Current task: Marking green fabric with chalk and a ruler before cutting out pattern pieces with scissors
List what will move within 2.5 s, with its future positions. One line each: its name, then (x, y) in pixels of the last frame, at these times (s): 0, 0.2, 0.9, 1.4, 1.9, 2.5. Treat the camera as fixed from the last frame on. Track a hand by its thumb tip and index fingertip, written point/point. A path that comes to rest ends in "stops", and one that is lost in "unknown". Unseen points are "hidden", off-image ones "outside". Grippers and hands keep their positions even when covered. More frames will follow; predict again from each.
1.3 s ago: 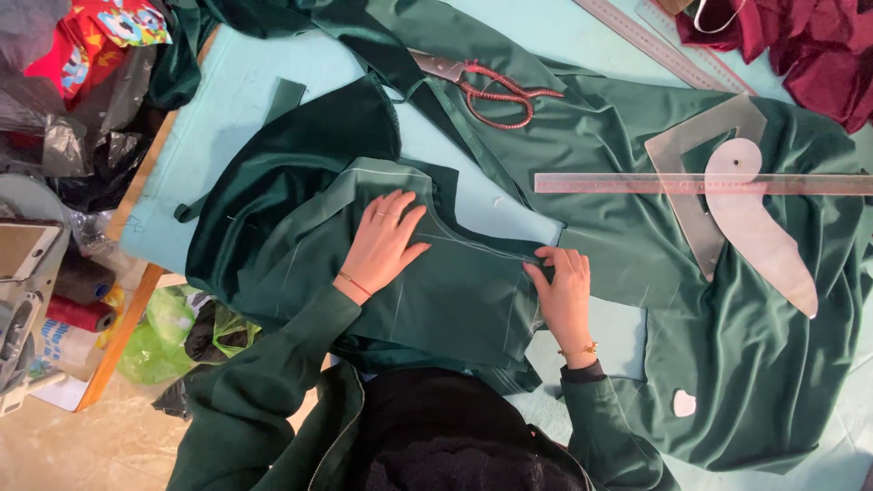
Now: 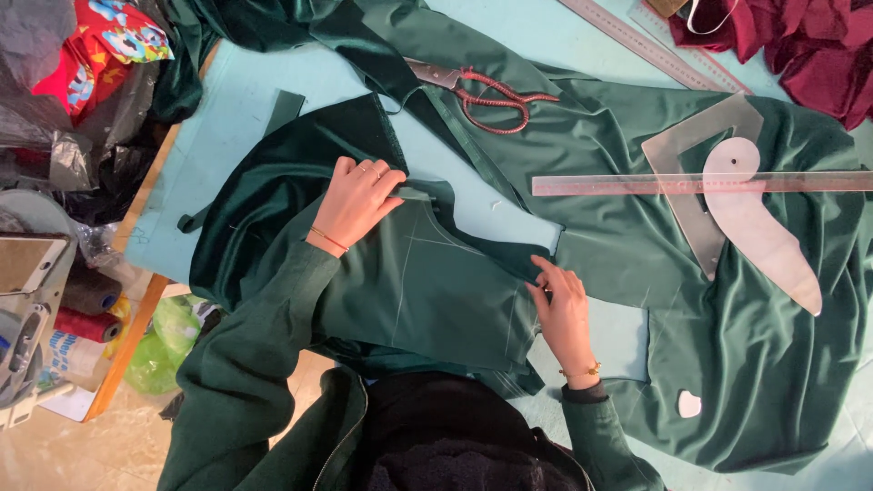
left hand: (401, 199)/(395, 185) (403, 194)/(391, 190) (403, 203)/(413, 170) (422, 173)/(436, 143) (465, 266)/(476, 219) (495, 295)/(507, 246)
right hand: (530, 284)/(535, 264) (527, 289)/(528, 282) (537, 270)/(537, 263) (542, 264)/(547, 252) (492, 291)/(521, 244) (526, 274)/(554, 233)

